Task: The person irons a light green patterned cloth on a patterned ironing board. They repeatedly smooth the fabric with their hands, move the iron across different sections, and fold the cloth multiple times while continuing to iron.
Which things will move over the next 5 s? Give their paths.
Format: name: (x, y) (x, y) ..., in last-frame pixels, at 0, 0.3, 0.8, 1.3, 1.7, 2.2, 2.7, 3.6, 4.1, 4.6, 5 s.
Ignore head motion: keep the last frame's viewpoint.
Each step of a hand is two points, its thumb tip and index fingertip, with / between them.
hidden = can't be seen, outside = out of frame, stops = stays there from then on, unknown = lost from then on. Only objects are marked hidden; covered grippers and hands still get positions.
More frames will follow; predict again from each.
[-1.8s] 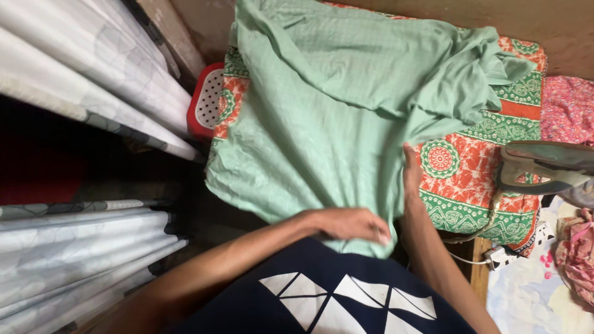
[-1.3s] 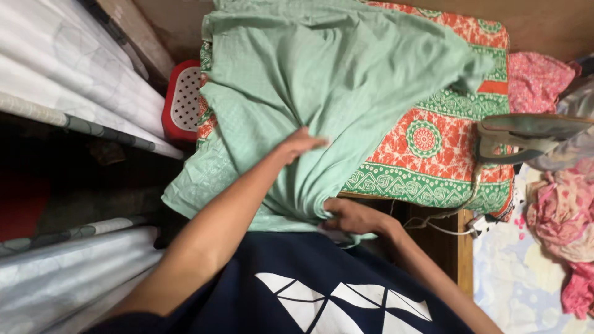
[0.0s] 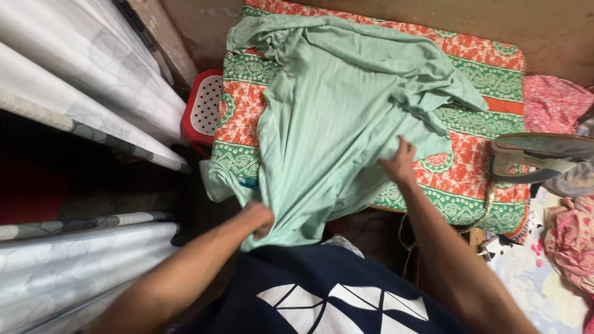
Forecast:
light green cloth: (339, 121) (343, 124) (343, 124) (338, 130) (334, 132) (332, 133) (323, 162) (326, 172) (342, 188) (322, 177) (321, 178)
left hand: (253, 237)/(254, 232) (247, 222)/(247, 215) (285, 164)/(269, 139) (249, 239)/(250, 239) (263, 182)/(260, 182) (260, 179)/(263, 172) (237, 239)/(233, 238) (271, 132)/(287, 108) (318, 152)/(327, 125) (313, 137)/(321, 130) (311, 142)/(319, 129)
right hand: (375, 161)/(396, 134) (370, 182)/(375, 177) (368, 183)/(367, 180) (375, 178)/(377, 169) (389, 179)/(393, 174) (389, 209)/(378, 198) (409, 170)/(409, 170) (402, 173)/(396, 162) (441, 208)/(444, 202) (365, 162)/(370, 157) (371, 161)/(381, 152)

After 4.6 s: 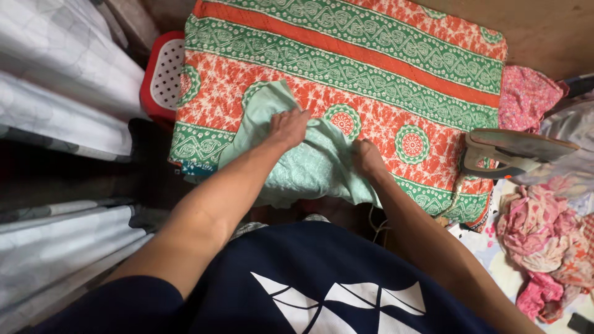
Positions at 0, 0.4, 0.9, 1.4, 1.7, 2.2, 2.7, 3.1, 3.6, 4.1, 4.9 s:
light green cloth: (306, 167) (300, 173) (321, 186) (326, 211) (324, 180) (313, 145) (305, 142) (310, 142) (319, 149) (326, 152) (326, 152)
clothes iron: (512, 153) (512, 153) (512, 153) (512, 153) (512, 153) (512, 153) (512, 153) (512, 153) (512, 153) (512, 153) (512, 128)
left hand: (298, 124)/(306, 117) (295, 131)/(304, 117) (286, 172)/(267, 164) (224, 209)/(233, 187) (245, 154)/(234, 143) (240, 80)/(234, 77) (240, 80)/(234, 80) (248, 78)/(245, 79) (275, 119)/(275, 94) (264, 119)/(270, 91) (259, 120)/(270, 92)
right hand: (350, 151)/(356, 146) (357, 152)/(368, 142) (386, 150)/(381, 146) (409, 216)/(393, 215) (400, 149)/(394, 148) (395, 129)/(391, 125) (390, 120)/(396, 122) (383, 129)/(389, 126) (375, 147)/(387, 136) (413, 140)/(415, 140) (484, 158)/(488, 164)

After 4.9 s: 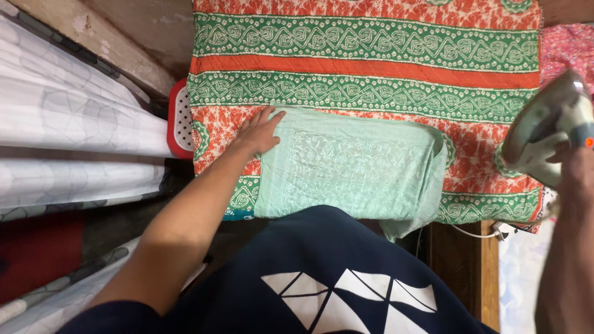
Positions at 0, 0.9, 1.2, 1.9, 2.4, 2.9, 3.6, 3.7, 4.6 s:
clothes iron: (552, 128) (372, 133) (375, 133) (376, 133) (305, 110) (282, 99) (329, 110) (319, 110) (356, 123)
left hand: (276, 143)/(281, 113) (275, 140)/(269, 110) (274, 143)/(267, 110) (271, 148)/(267, 111) (257, 145)/(250, 136) (271, 170)/(262, 147) (274, 170)/(266, 146) (275, 170)/(268, 146) (274, 125)/(267, 109)
right hand: (538, 139)/(546, 144) (374, 134)/(379, 128) (372, 132)/(384, 127) (375, 130)/(385, 123) (311, 104)/(316, 98) (291, 85)/(294, 82) (344, 103)/(341, 94) (333, 101)/(330, 95) (370, 114)/(369, 108)

